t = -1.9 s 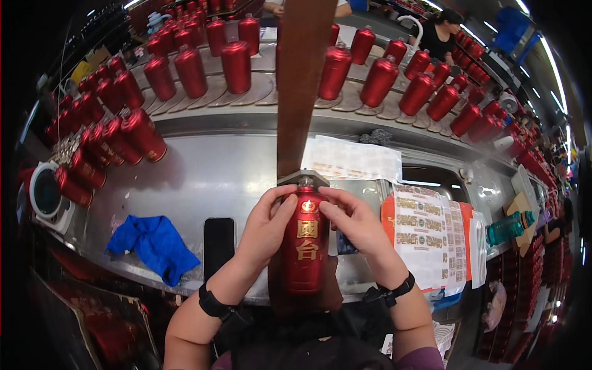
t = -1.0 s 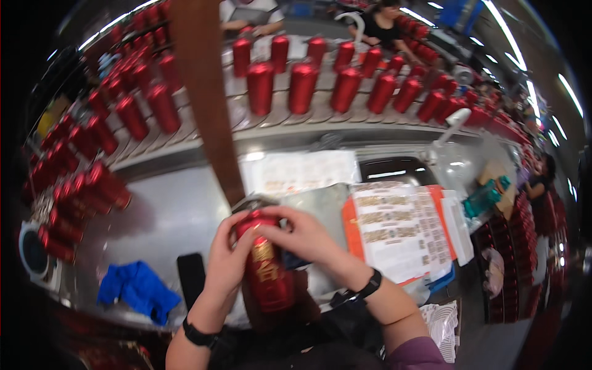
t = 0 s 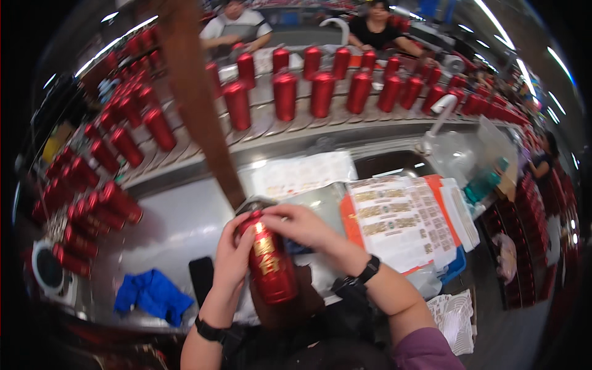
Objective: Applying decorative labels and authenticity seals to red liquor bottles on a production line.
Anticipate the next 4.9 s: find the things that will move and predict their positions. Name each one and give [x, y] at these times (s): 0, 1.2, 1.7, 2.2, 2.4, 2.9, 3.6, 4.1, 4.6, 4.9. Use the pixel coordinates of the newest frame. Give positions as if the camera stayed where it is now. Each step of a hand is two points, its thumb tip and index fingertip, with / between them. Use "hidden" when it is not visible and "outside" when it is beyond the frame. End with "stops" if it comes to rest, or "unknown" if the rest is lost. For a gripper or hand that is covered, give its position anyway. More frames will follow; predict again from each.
dark blue scraper card: [299, 248] [311, 260] [310, 260] [315, 271] [318, 284] [313, 282] [311, 284] [323, 264] [268, 215] [264, 222]
left hand: [252, 228]/[250, 215] [267, 251]/[243, 224] [258, 238]/[247, 221] [261, 253]/[242, 229] [272, 267]/[243, 232] [269, 269]/[244, 230] [275, 270]/[246, 231] [279, 280]/[243, 234] [288, 295]/[240, 239] [291, 294]/[239, 239]
right hand: [263, 220]/[261, 216] [273, 237]/[273, 212] [272, 235]/[273, 211] [278, 251]/[283, 216] [282, 265]/[284, 226] [277, 261]/[279, 229] [276, 265]/[272, 233] [295, 240]/[293, 220] [266, 226]/[259, 214] [265, 232]/[260, 222]

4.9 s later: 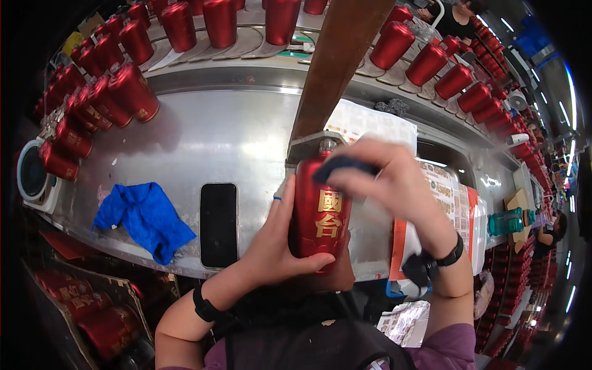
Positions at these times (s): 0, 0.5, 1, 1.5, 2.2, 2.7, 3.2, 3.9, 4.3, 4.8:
dark blue scraper card: [342, 167] [372, 173] [312, 267] [373, 154] [380, 180] [358, 172] [373, 136] [386, 172] [453, 241] [440, 241]
left hand: [329, 260]/[289, 173] [323, 278]/[287, 184] [328, 275]/[293, 185] [323, 276]/[288, 187] [319, 274]/[288, 184] [328, 274]/[295, 186] [321, 276]/[287, 186] [310, 271]/[284, 185] [304, 273]/[274, 189] [309, 273]/[279, 190]
right hand: [341, 181]/[336, 165] [372, 180]/[367, 164] [330, 274]/[313, 267] [355, 182]/[347, 170] [371, 194]/[366, 182] [356, 188]/[347, 169] [360, 152]/[356, 134] [379, 179]/[381, 167] [456, 220]/[449, 224] [440, 222]/[448, 221]

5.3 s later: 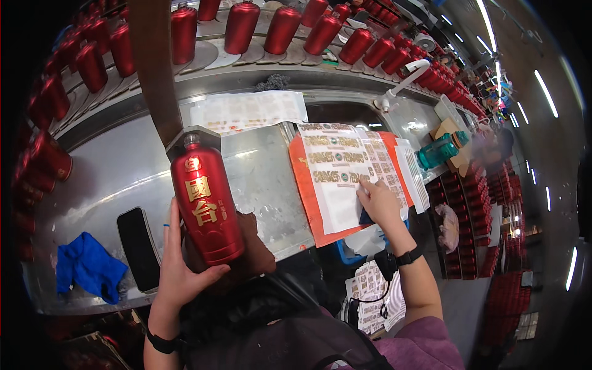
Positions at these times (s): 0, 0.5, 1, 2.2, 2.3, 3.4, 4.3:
dark blue scraper card: [366, 216] [379, 239] [371, 262] [342, 266] [341, 266] [307, 245] [306, 245]
gold dragon decal strip with green seal: [343, 177] [347, 188] [351, 194] [257, 301] [257, 304] [230, 233] [233, 232]
left hand: [228, 268]/[174, 200] [225, 268]/[173, 201] [224, 267]/[171, 201] [248, 324]/[260, 296] [245, 323]/[255, 301] [194, 241]/[194, 242] [195, 238]/[196, 240]
right hand: [360, 195]/[363, 182] [374, 212]/[377, 201] [368, 235]/[370, 230] [317, 292]/[325, 282] [317, 291]/[325, 281] [275, 222]/[281, 228] [273, 220]/[276, 225]

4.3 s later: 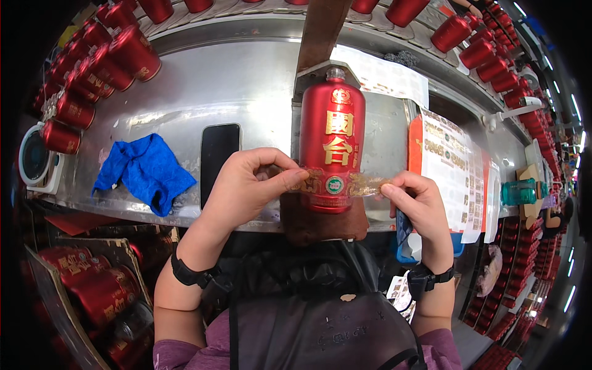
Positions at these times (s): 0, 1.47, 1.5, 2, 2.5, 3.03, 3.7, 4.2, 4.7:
dark blue scraper card: [403, 226] [372, 224] [372, 224] [391, 221] [407, 231] [395, 224] [383, 214] [371, 228] [372, 229]
left hand: [299, 176]/[297, 177] [320, 174]/[298, 124] [318, 179]/[296, 126] [338, 184]/[318, 128] [341, 179]/[323, 131] [345, 189]/[305, 121] [330, 174]/[302, 123] [319, 184]/[300, 135] [326, 194]/[302, 134]
right hand: [383, 188]/[381, 195] [348, 180]/[354, 145] [348, 184]/[353, 150] [366, 185]/[369, 180] [391, 190]/[393, 183] [383, 181]/[384, 177] [371, 175]/[371, 168] [346, 194]/[359, 150] [344, 199]/[360, 149]

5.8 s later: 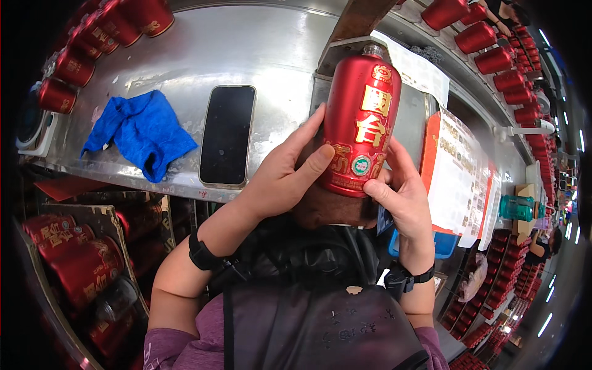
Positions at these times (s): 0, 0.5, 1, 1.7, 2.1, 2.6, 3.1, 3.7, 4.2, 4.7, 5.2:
red liquor bottle with gold characters: [361, 122] [360, 122] [358, 121] [349, 121] [348, 117] [347, 118] [355, 119] [350, 120] [349, 117] [343, 118] [332, 116]
dark blue scraper card: [384, 220] [384, 220] [385, 220] [387, 214] [371, 214] [371, 215] [389, 225] [385, 217] [382, 215] [372, 162] [373, 176]
gold dragon decal strip with green seal: [361, 165] [359, 164] [357, 165] [321, 161] [318, 156] [322, 154] [328, 154] [323, 155] [321, 154] [315, 159] [306, 153]
left hand: [334, 152]/[324, 110] [341, 168]/[322, 109] [340, 170]/[322, 110] [331, 204]/[314, 102] [348, 164]/[325, 94] [341, 161]/[325, 97] [345, 159]/[332, 99] [351, 166]/[333, 103] [349, 168]/[333, 106] [322, 196]/[320, 78] [311, 187]/[307, 79]
right hand: [361, 184]/[381, 135] [365, 185]/[380, 134] [362, 185]/[378, 135] [375, 167]/[373, 135] [364, 165]/[361, 134] [363, 170]/[366, 156] [379, 174]/[379, 179] [374, 168]/[371, 174] [371, 166]/[365, 173] [384, 160]/[382, 138] [382, 171]/[375, 160]

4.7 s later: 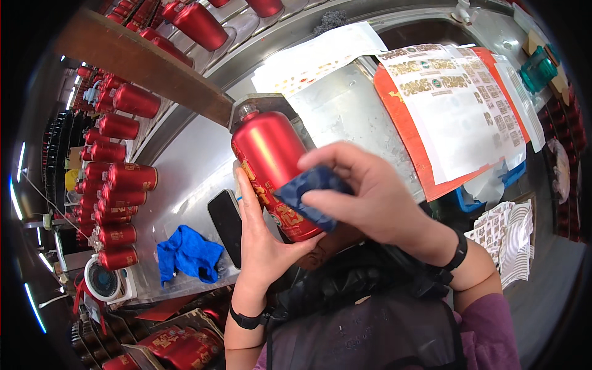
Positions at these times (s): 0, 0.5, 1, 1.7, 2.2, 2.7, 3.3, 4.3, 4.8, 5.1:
red liquor bottle with gold characters: [280, 172] [278, 172] [280, 172] [283, 171] [284, 170] [287, 170] [290, 169] [294, 168] [288, 170] [296, 163]
dark blue scraper card: [313, 196] [332, 199] [351, 180] [347, 148] [374, 154] [372, 178] [327, 233] [331, 202] [358, 237] [350, 218]
gold dragon decal strip with green seal: [281, 218] [280, 215] [282, 214] [306, 209] [315, 202] [319, 200] [317, 195] [314, 192] [313, 201] [327, 193]
left hand: [319, 234]/[234, 169] [308, 231]/[236, 169] [309, 231]/[236, 168] [312, 229]/[237, 176] [319, 228]/[244, 169] [297, 201]/[253, 163] [323, 217]/[257, 170] [333, 222]/[265, 169] [342, 218]/[259, 167] [341, 221]/[261, 167]
right hand: [317, 189]/[314, 164] [332, 192]/[330, 182] [341, 189]/[337, 176] [337, 168]/[329, 153] [368, 157]/[365, 140] [368, 177]/[367, 159] [339, 240]/[303, 229] [330, 184]/[310, 176] [371, 236]/[348, 236] [366, 216]/[341, 215]

